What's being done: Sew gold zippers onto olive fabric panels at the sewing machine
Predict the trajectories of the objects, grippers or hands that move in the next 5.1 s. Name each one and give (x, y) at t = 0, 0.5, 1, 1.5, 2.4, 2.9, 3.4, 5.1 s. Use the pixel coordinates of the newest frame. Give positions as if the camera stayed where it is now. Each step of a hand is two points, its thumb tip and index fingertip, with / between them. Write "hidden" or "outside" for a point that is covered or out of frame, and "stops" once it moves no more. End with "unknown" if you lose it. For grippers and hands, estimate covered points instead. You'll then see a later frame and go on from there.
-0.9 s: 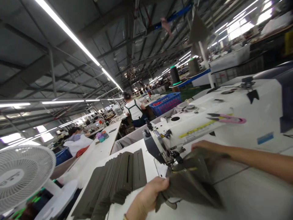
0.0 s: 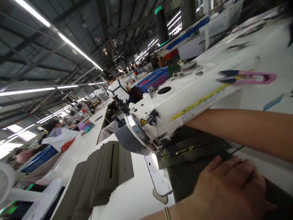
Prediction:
olive fabric panel with gold zipper and slotted trim: (197, 168) (196, 170) (216, 183) (205, 180) (201, 179) (209, 188) (206, 182) (201, 183)
left hand: (266, 202)/(266, 178) (260, 188)/(265, 176) (182, 186)/(185, 184) (164, 169)/(166, 165) (164, 168)/(165, 165) (164, 167)/(165, 169) (162, 163)/(164, 166) (178, 215)/(179, 203)

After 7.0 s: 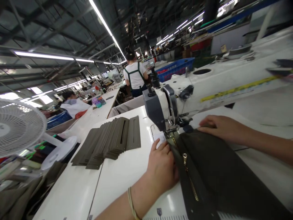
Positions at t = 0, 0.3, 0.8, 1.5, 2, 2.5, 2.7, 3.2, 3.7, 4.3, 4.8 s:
olive fabric panel with gold zipper and slotted trim: (213, 174) (214, 176) (210, 181) (209, 175) (201, 164) (197, 158) (194, 153) (194, 142) (197, 141) (193, 134) (190, 142)
left hand: (178, 163)/(179, 158) (176, 162)/(178, 158) (174, 154)/(180, 149) (173, 150)/(179, 148) (177, 161)/(181, 158) (176, 154)/(177, 154) (173, 151)/(175, 151) (174, 156)/(177, 151) (176, 156)/(179, 153) (170, 152)/(176, 150) (168, 153)/(176, 149)
right hand: (198, 124)/(202, 128) (199, 128)/(201, 134) (186, 150)/(173, 143) (184, 146)/(173, 141) (188, 156)/(181, 150) (185, 149)/(175, 140) (182, 146)/(174, 137) (190, 168)/(177, 153) (194, 161)/(176, 160) (180, 149)/(174, 146) (174, 130)/(176, 134)

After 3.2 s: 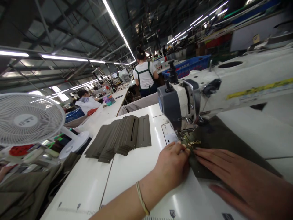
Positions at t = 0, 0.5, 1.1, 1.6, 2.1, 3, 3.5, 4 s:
olive fabric panel with gold zipper and slotted trim: (213, 144) (216, 143) (211, 135) (206, 144) (214, 139) (211, 134) (207, 134) (200, 135)
left hand: (187, 157)/(191, 153) (190, 158)/(193, 155) (183, 153)/(190, 151) (181, 154)/(189, 151) (184, 159)/(192, 156) (183, 154)/(188, 149) (184, 153)/(187, 151) (181, 144)/(183, 147)
right hand: (207, 172)/(192, 154) (213, 164)/(191, 162) (196, 150)/(188, 147) (187, 130)/(189, 134) (212, 162)/(191, 157) (202, 150)/(185, 146) (199, 144)/(186, 142) (192, 139)/(187, 142)

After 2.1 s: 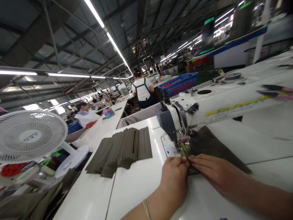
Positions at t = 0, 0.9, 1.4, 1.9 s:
olive fabric panel with gold zipper and slotted trim: (208, 149) (205, 144) (202, 144) (197, 145)
left hand: (184, 169)/(192, 165) (183, 163)/(187, 158) (184, 163)/(187, 161) (181, 154)/(183, 157)
right hand: (208, 169)/(190, 166) (200, 159)/(185, 156) (196, 154)/(185, 152) (190, 149)/(187, 152)

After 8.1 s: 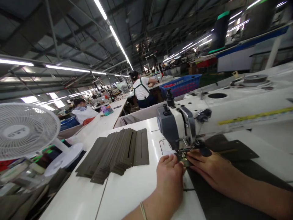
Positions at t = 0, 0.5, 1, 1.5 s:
olive fabric panel with gold zipper and slotted trim: (224, 171) (223, 176) (219, 176) (220, 175)
left hand: (182, 166)/(185, 169) (184, 163)/(185, 168) (182, 159)/(183, 166) (181, 158)/(182, 162)
right hand: (192, 162)/(183, 160) (191, 159)/(185, 163) (189, 157)/(185, 160) (190, 155)/(183, 159)

